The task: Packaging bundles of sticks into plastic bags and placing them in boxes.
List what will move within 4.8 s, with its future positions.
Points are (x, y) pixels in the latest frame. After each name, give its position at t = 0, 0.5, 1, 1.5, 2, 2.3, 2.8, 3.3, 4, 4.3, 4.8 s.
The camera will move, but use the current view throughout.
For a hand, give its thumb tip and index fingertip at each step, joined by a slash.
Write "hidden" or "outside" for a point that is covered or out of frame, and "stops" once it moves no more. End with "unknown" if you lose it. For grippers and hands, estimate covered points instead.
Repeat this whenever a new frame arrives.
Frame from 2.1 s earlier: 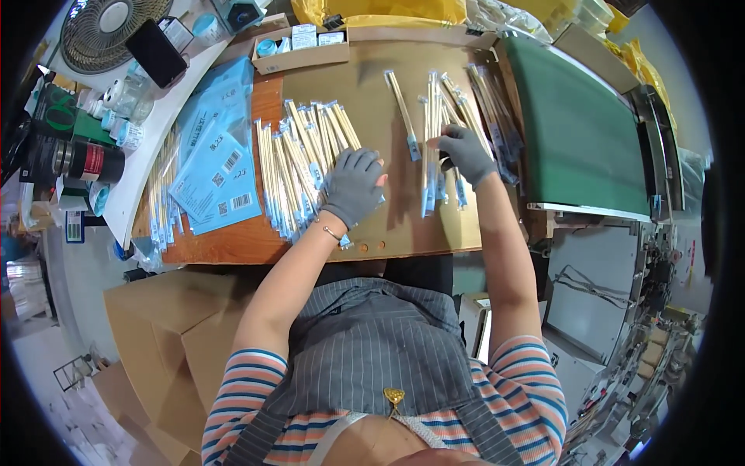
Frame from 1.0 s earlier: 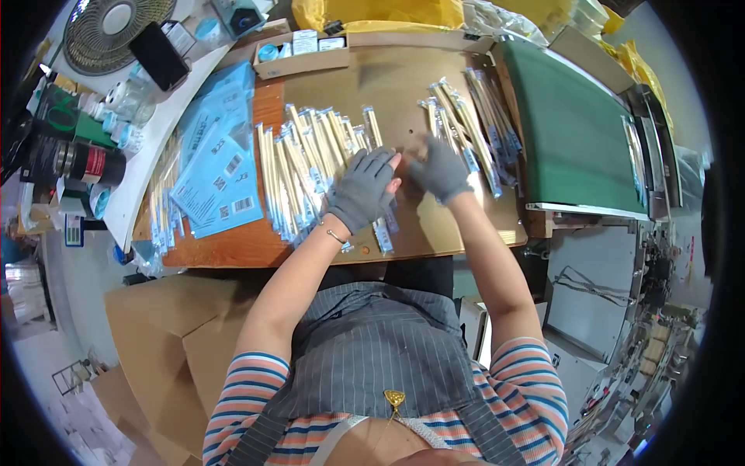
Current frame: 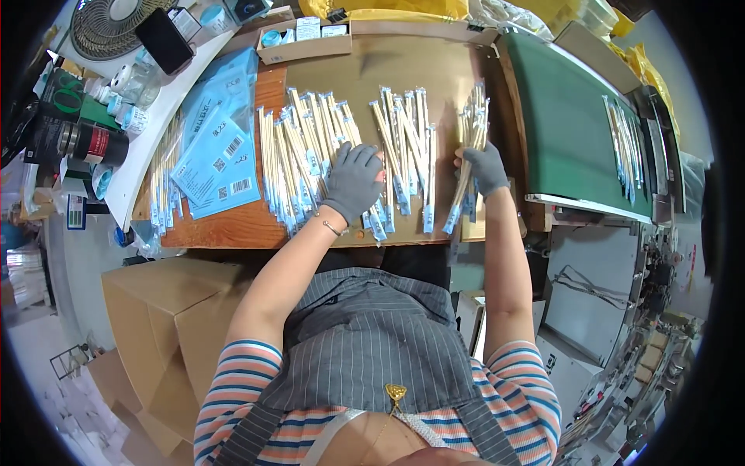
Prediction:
handful of wrapped chopsticks: (470, 154) (447, 160) (447, 160) (447, 159) (448, 159) (449, 159) (444, 158) (438, 170) (435, 175) (439, 167) (443, 151)
left hand: (384, 175)/(382, 155) (397, 178)/(384, 146) (421, 168)/(415, 142) (407, 166)/(397, 144) (412, 165)/(405, 139) (424, 152)/(418, 128) (392, 154)/(389, 140) (378, 158)/(373, 144) (407, 164)/(387, 134) (387, 176)/(394, 155) (370, 169)/(372, 153)
right hand: (458, 150)/(461, 143) (432, 156)/(455, 148) (433, 159)/(456, 151) (432, 159)/(455, 151) (433, 160)/(457, 151) (431, 158)/(456, 148) (429, 155)/(451, 146) (437, 152)/(438, 147) (436, 164)/(437, 156) (427, 151)/(428, 148) (428, 147)/(434, 147)

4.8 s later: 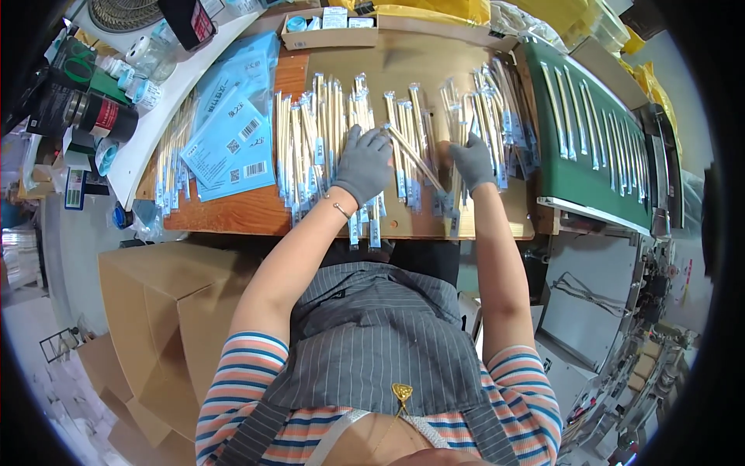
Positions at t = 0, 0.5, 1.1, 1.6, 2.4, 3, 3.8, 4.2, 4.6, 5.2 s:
bundle of wrapped chopsticks: (328, 149) (328, 149) (328, 149) (328, 149) (328, 149) (364, 156) (325, 157) (340, 98) (375, 135) (377, 257)
handful of wrapped chopsticks: (459, 149) (446, 154) (438, 153) (427, 151) (456, 170) (429, 152) hidden hidden hidden hidden
left hand: (385, 162)/(388, 146) (396, 161)/(386, 150) (414, 160)/(392, 141) (397, 154)/(401, 137) (395, 155)/(398, 139) (365, 143)/(341, 119) (314, 110)/(305, 142) (333, 116)/(319, 79) (368, 179)/(363, 124) (230, 172)/(223, 163)
right hand: (443, 144)/(448, 145) (431, 152)/(449, 151) (429, 153)/(447, 147) (427, 145)/(440, 144) (451, 140)/(450, 146) (428, 135)/(428, 137) (317, 134)/(325, 132) (327, 107)/(326, 89) (329, 171)/(361, 93) (356, 209)/(345, 199)

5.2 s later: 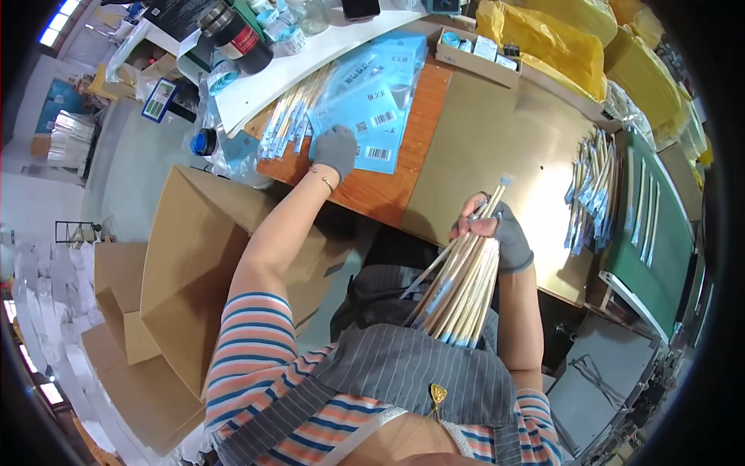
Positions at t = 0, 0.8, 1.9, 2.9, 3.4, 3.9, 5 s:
bundle of wrapped chopsticks: (463, 274) (463, 283) (445, 312) (472, 124) stops
blue and clear plastic bag: (355, 107) (417, 142) (452, 238) (466, 135) stops
bundle of wrapped chopsticks: (592, 190) (592, 190) (592, 190) (592, 190) (569, 195) (586, 171) (459, 290)
left hand: (348, 145)/(344, 134) (423, 197)/(410, 195) (442, 293)/(462, 288) (456, 190)/(451, 186) (569, 160)/(552, 168) (588, 182)/(581, 163) (347, 163)/(343, 149)
right hand: (478, 224)/(469, 212) (485, 242)/(469, 197) (473, 282)/(456, 272) (551, 163)/(569, 152) (594, 175)/(601, 199) (590, 168)/(582, 153) (492, 224)/(486, 228)

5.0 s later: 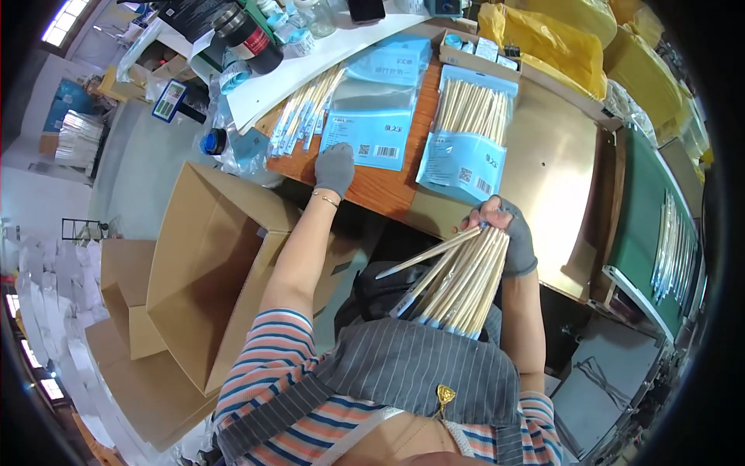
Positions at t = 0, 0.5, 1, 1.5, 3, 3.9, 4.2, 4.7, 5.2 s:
blue and clear plastic bag: (468, 134) (468, 134) (468, 134) (468, 134) (468, 134) (468, 134) (468, 134) (469, 199) (341, 221)
bundle of wrapped chopsticks: (463, 280) (469, 287) (469, 288) (464, 280) (453, 296) (538, 59) (473, 113) (474, 168) (330, 146)
blue and clear plastic bag: (375, 105) (378, 110) (387, 92) (417, 116) (447, 250) (540, 66) (469, 130) (470, 188) (352, 189)
left hand: (353, 162)/(348, 148) (366, 165)/(353, 151) (378, 115)/(370, 119) (422, 157)/(415, 151) (438, 288)/(433, 279) (515, 11)/(492, 5) (458, 126)/(441, 121) (470, 180)/(448, 190) (277, 226)/(310, 203)
right hand: (494, 214)/(488, 218) (507, 223)/(500, 229) (509, 226)/(495, 213) (493, 222)/(475, 198) (478, 286)/(485, 279) (616, 92)/(609, 112) (509, 187)/(508, 191) (495, 196)/(480, 198) (390, 231)/(388, 190)

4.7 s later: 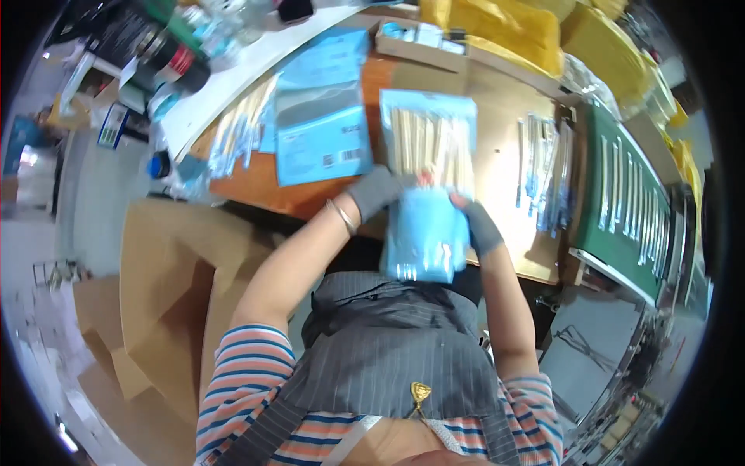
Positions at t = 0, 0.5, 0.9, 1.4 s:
blue and clear plastic bag: (426, 198) (290, 251) (201, 325) (251, 282)
bundle of wrapped chopsticks: (430, 163) (271, 169) (186, 309) (243, 272)
blue and clear plastic bag: (427, 184) (298, 211) (194, 317) (248, 278)
left hand: (425, 180)/(404, 189) (222, 274)/(254, 240) (181, 318)/(194, 313) (216, 288)/(224, 289)
right hand: (453, 194)/(438, 195) (333, 273)/(333, 213) (334, 217)/(346, 182) (381, 222)/(389, 193)

